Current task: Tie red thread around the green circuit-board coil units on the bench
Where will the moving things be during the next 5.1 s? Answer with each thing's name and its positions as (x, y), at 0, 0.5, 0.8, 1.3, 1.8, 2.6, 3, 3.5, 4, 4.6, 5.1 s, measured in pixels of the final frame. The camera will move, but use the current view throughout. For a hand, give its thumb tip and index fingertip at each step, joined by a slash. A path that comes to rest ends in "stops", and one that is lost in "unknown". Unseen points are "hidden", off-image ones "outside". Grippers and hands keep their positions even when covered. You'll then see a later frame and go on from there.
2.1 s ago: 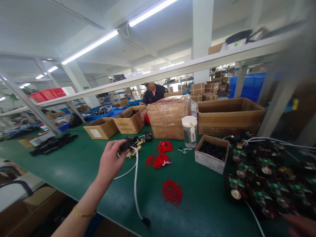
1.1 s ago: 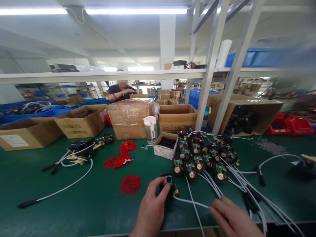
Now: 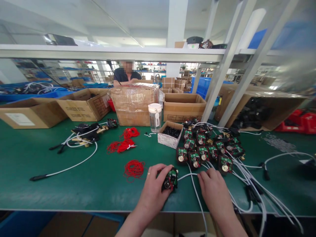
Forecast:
single red thread: hidden hidden hidden hidden hidden (157, 186) (151, 173) (138, 158) (145, 160) (166, 178) (176, 195)
left hand: (166, 186)/(172, 166) (173, 192)/(172, 167) (175, 193)/(174, 167) (140, 174)/(143, 171) (144, 167)/(146, 170) (150, 179)/(149, 185) (147, 167)/(147, 169) (133, 151)/(133, 153) (138, 152)/(137, 155) (163, 173)/(160, 178) (168, 195)/(169, 200)
right hand: (199, 175)/(200, 179) (187, 183)/(184, 173) (182, 184)/(181, 175) (187, 185)/(186, 174) (187, 183)/(185, 174) (175, 188)/(170, 179) (151, 194)/(147, 182) (136, 180)/(131, 179) (139, 190)/(131, 183) (171, 185)/(169, 183) (184, 197)/(181, 200)

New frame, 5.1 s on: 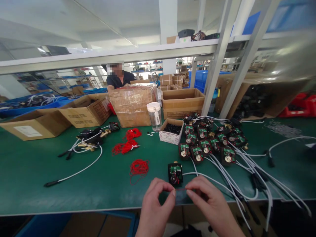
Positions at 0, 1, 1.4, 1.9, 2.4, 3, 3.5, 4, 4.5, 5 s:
single red thread: (181, 190) (174, 166) (175, 166) (175, 166) (174, 166) (177, 167) (176, 167) (175, 167) (176, 175) (177, 175)
left hand: (172, 190)/(174, 195) (167, 168)/(169, 170) (167, 168)/(169, 168) (167, 168)/(169, 167) (166, 169)/(169, 167) (168, 166)/(170, 165) (168, 165)/(170, 166) (169, 165)/(170, 166) (168, 167)/(170, 165) (167, 167)/(170, 165)
right hand: (188, 190)/(186, 194) (181, 168)/(179, 169) (181, 168)/(179, 170) (181, 167)/(181, 170) (180, 164)/(180, 167) (183, 163)/(183, 166) (181, 165)/(182, 166) (178, 164)/(180, 165) stops

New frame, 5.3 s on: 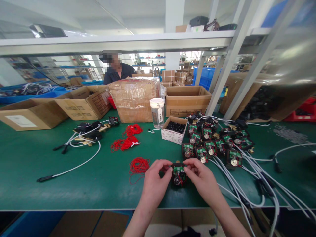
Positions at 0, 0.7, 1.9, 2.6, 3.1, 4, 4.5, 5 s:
left hand: (170, 168)/(173, 166) (168, 176)/(172, 165) (171, 185)/(172, 165) (176, 184)/(172, 165) (172, 186)/(171, 166) (170, 194)/(170, 163) stops
right hand: (185, 167)/(183, 164) (187, 175)/(184, 168) (185, 184)/(183, 171) (185, 185)/(183, 171) (186, 183)/(183, 171) (170, 131)/(171, 128) (173, 132)/(173, 129) (173, 124)/(175, 123)

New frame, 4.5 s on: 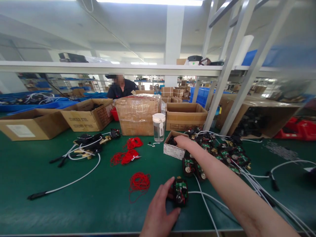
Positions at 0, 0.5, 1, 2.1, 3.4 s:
small black plastic part: hidden (177, 137) (201, 172) (197, 182) (194, 191)
right hand: (173, 147)/(174, 144) (174, 138)/(176, 138) (200, 176)/(202, 171) (196, 185)/(194, 184) (195, 191)/(192, 192)

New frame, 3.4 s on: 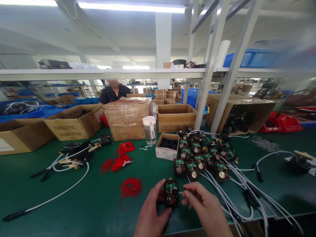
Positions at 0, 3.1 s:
black coil unit with green circuit board and white cable: (171, 193) (196, 192)
left hand: (164, 211)/(164, 181) (196, 202)/(191, 177)
right hand: (183, 191)/(182, 192) (248, 217)/(248, 227)

